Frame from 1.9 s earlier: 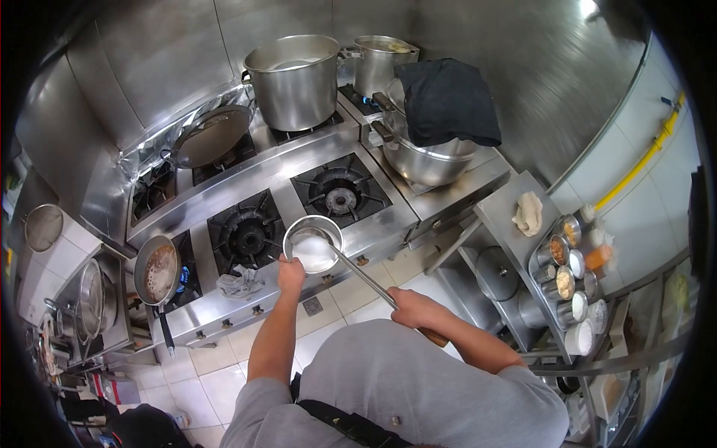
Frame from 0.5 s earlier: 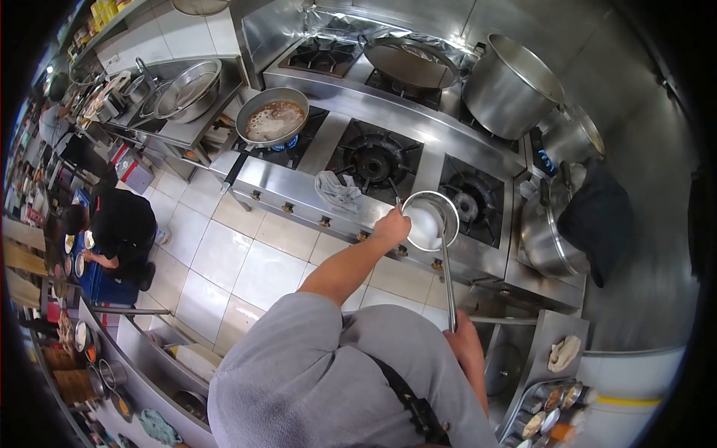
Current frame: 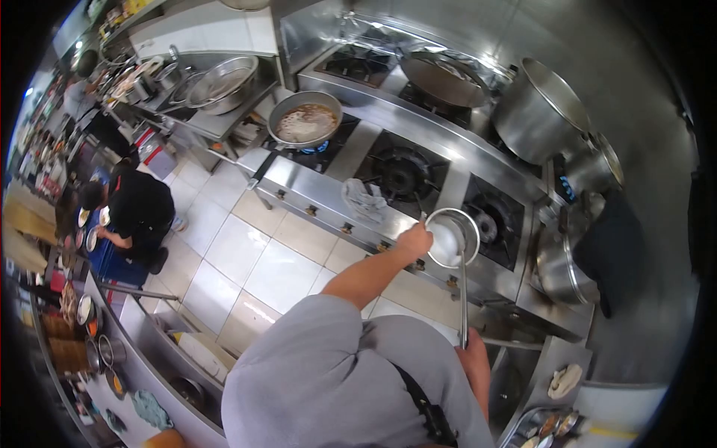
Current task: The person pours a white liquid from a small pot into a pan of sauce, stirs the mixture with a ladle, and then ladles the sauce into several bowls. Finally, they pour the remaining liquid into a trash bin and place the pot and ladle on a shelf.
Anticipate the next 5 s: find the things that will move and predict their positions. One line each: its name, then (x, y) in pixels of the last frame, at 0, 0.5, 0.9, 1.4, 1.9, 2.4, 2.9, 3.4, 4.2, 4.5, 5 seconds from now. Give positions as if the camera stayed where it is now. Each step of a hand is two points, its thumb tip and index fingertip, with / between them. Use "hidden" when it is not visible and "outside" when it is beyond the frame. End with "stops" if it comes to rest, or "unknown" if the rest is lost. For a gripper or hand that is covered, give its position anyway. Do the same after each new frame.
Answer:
steel ladle with wooden handle: (463, 293) (464, 293) (466, 297) (467, 297) (467, 299) (469, 304) (466, 309) (464, 302) (481, 303) (397, 275) (386, 268)
right hand: (457, 348)/(463, 334) (459, 348)/(466, 333) (460, 348)/(467, 332) (460, 348)/(467, 337) (457, 348)/(464, 339) (459, 350)/(464, 338) (452, 348)/(459, 335) (451, 347)/(457, 337) (488, 317)/(481, 300) (457, 315)/(447, 301) (452, 288)/(449, 289)

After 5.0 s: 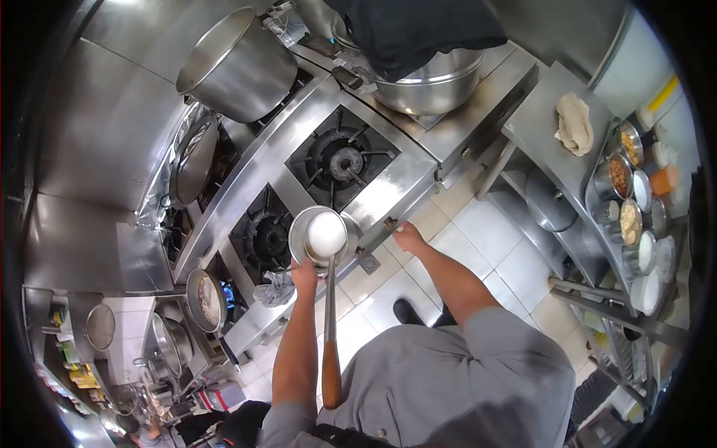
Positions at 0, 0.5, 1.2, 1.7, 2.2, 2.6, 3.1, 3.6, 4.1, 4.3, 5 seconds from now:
small steel pot: (320, 237) (319, 240) (319, 240) (322, 235) (323, 233) (322, 234) (322, 235) (323, 233) (324, 236) (323, 239) (328, 251)
steel ladle with wooden handle: (330, 305) (327, 311) (327, 311) (344, 297) (334, 302) (334, 301) (334, 300) (328, 307) (343, 304) (348, 311) (351, 298)
left hand: (307, 257)/(302, 249) (306, 260)/(301, 254) (306, 261)/(302, 256) (307, 257)/(304, 256) (309, 254)/(300, 252) (307, 256)/(301, 254) (307, 256)/(300, 253) (308, 254)/(302, 249) (308, 260)/(305, 253) (306, 261)/(302, 254) (307, 267)/(306, 264)
right hand: (393, 230)/(396, 229) (387, 225)/(391, 224) (392, 231)/(395, 236) (342, 297)/(340, 314) (332, 299)/(333, 308) (334, 304)/(333, 310) (335, 303)/(336, 310) (328, 308)/(335, 317) (433, 202)/(432, 201) (469, 169)/(467, 168) (508, 122)/(505, 126)

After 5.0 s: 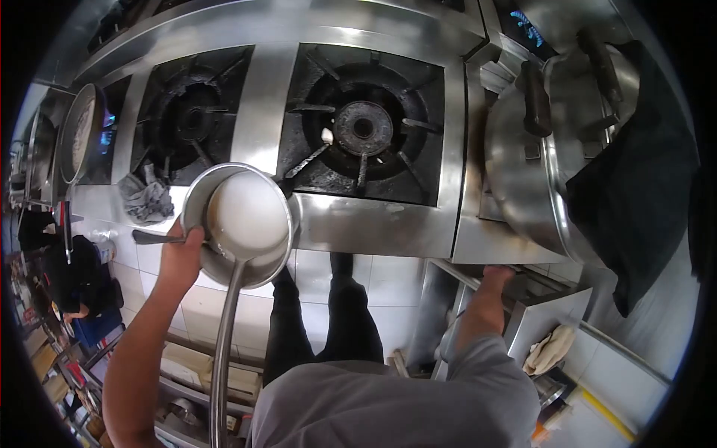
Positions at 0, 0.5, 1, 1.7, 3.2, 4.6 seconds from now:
small steel pot: (237, 225) (237, 227) (238, 226) (238, 226) (255, 198) (237, 219)
steel ladle with wooden handle: (226, 323) (227, 309) (227, 312) (228, 315) (181, 366) (268, 316)
left hand: (196, 230)/(199, 215) (194, 231)/(198, 218) (195, 231)/(199, 218) (195, 230)/(199, 218) (210, 212)/(210, 196) (203, 226)/(204, 209)
right hand: (514, 258)/(507, 252) (524, 248)/(517, 242) (522, 245)/(515, 239) (517, 242)/(509, 235) (169, 361)/(178, 368) (330, 393)/(306, 349)

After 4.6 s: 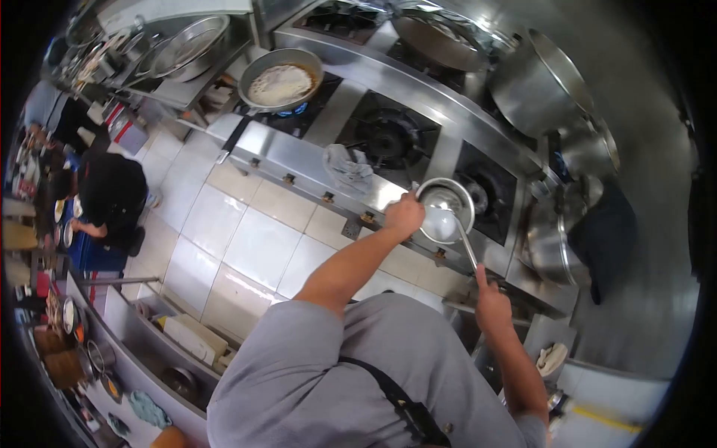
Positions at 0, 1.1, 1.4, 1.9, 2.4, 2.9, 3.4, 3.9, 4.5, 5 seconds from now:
steel ladle with wooden handle: (468, 251) (478, 271) (476, 268) (471, 269) (471, 268) (475, 277) (476, 269) (461, 262) (475, 268) (461, 267)
left hand: (418, 205)/(412, 198) (417, 204)/(410, 194) (417, 206)/(406, 185) (416, 208)/(407, 190) (417, 222)/(410, 201) (421, 219)/(408, 203) (420, 217)/(412, 207) stops
right hand: (485, 299)/(486, 266) (484, 305)/(491, 273) (479, 306)/(487, 273) (473, 309)/(480, 278) (472, 309)/(479, 276) (483, 309)/(483, 278) (485, 324)/(487, 292) (469, 313)/(468, 286) (482, 309)/(484, 278) (464, 316)/(466, 289)

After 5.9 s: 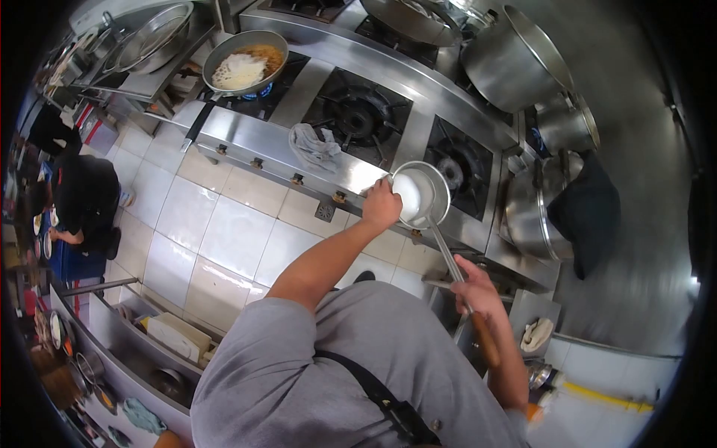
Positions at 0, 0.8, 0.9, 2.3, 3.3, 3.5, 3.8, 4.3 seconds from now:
right hand: (454, 288)/(455, 258) (447, 309)/(455, 276) (444, 309)/(449, 277) (442, 307)/(447, 277) (448, 296)/(453, 265) (445, 303)/(452, 270) (442, 303)/(448, 270) (448, 293)/(455, 262)

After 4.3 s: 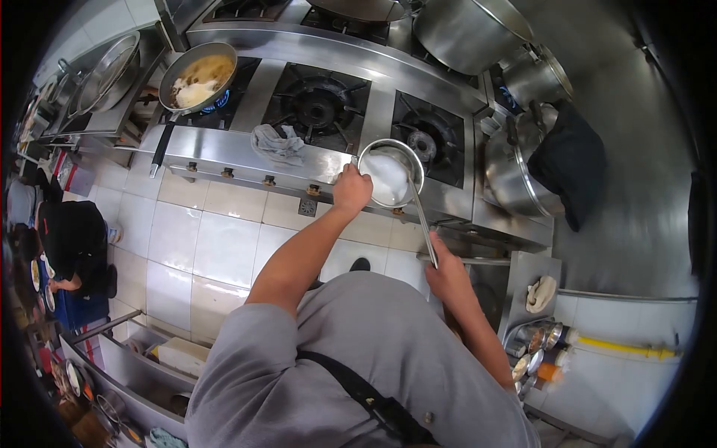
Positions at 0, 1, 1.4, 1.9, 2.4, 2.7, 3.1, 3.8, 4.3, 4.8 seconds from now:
small steel pot: (390, 172) (391, 172) (389, 169) (316, 100) (154, 74) (132, 77) (139, 66) (148, 60) (118, 113) (127, 196)
steel ladle with wooden handle: (425, 226) (422, 227) (438, 225) (404, 151) (259, 79) (236, 86) (233, 76) (227, 87) (213, 103) (215, 116)
left hand: (363, 176)/(356, 171) (363, 175)/(355, 170) (358, 163)/(354, 160) (277, 90)/(276, 93) (124, 79)/(127, 81) (106, 78)/(108, 82) (119, 61)/(118, 63) (121, 60)/(120, 64) (98, 130)/(102, 132) (113, 214)/(116, 216)
right hand: (435, 268)/(436, 235) (432, 269)/(436, 248) (445, 272)/(451, 272) (441, 240)/(420, 206) (274, 140)/(268, 118) (246, 122)/(249, 113) (247, 102)/(250, 92) (239, 108)/(240, 105) (228, 133)/(230, 124) (236, 154)/(238, 140)

